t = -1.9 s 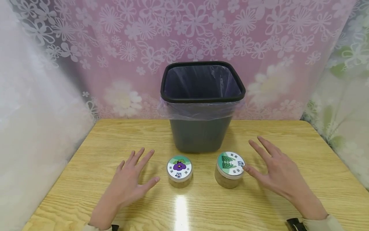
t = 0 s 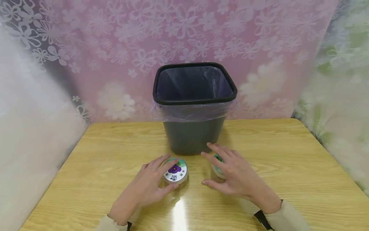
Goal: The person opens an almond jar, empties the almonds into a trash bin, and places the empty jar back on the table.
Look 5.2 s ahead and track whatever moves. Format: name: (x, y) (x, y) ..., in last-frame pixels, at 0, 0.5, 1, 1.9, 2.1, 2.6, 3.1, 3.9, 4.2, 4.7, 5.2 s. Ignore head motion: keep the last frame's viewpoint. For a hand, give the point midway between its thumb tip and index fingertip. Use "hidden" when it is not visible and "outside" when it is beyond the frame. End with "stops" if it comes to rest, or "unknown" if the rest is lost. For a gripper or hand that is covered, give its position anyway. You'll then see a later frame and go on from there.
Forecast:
clear almond jar: (176, 178) (177, 177) (176, 177) (176, 169) (177, 170) (179, 171) (182, 174) (186, 176) stops
jar lid with purple flower label: (175, 170) (175, 170) (171, 171) (164, 165) (165, 165) (168, 166) (172, 168) (173, 174) stops
jar with green tree label lid: (224, 169) (224, 169) (224, 169) (224, 169) (224, 169) (226, 167) (231, 165) stops
left hand: (182, 171) (185, 172) (182, 170) (173, 159) (174, 159) (175, 160) (179, 163) (181, 171) (178, 175) (178, 176) (178, 172)
right hand: (205, 167) (204, 168) (203, 168) (190, 171) (186, 172) (182, 172) (187, 175) (187, 178) stops

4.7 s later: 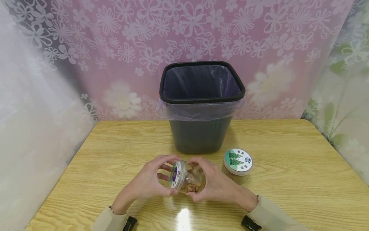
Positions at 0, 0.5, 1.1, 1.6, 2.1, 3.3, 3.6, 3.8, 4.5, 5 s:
left hand: (183, 175) (183, 171) (182, 166) (183, 168) (181, 175) (181, 172) (181, 172) (181, 172) (181, 170) (181, 168)

